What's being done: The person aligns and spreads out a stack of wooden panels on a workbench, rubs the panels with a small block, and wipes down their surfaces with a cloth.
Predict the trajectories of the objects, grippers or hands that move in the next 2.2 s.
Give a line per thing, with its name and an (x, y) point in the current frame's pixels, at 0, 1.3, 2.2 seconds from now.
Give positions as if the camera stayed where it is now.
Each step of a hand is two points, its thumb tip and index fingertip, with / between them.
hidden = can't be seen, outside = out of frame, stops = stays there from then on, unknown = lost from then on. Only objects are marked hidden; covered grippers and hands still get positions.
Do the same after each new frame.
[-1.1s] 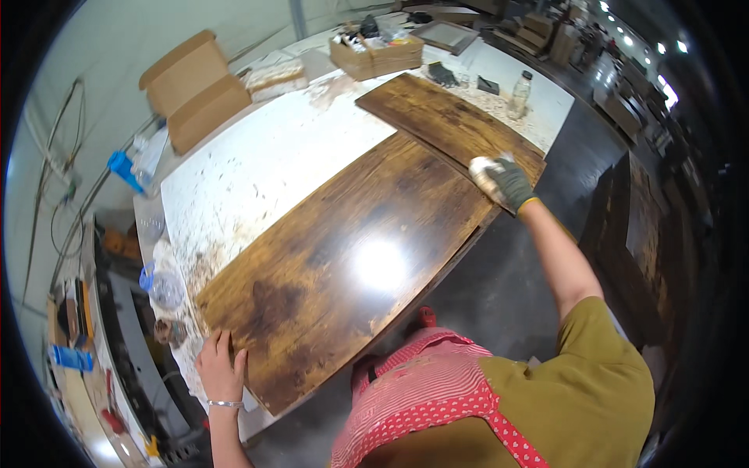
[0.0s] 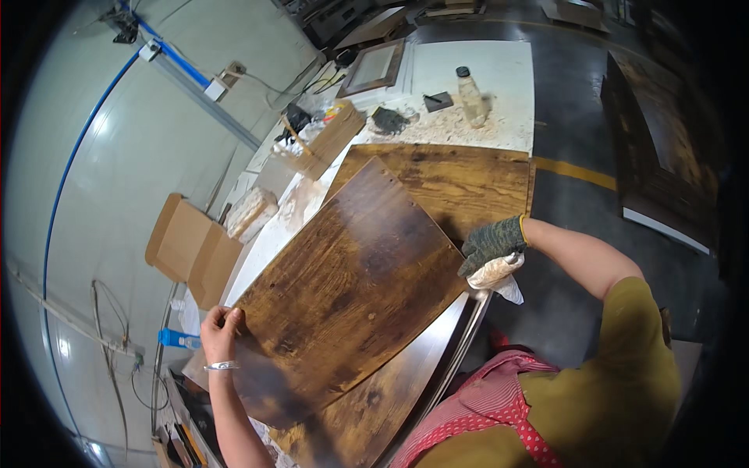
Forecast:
dark brown wooden panel: (345, 292) (438, 184) (392, 221)
stained white cloth: (496, 275) (558, 255) (318, 370)
left hand: (236, 311)/(231, 320) (449, 245)/(441, 202) (289, 436)/(276, 427)
right hand: (483, 270)/(460, 276) (548, 239)/(545, 244) (321, 407)/(323, 398)

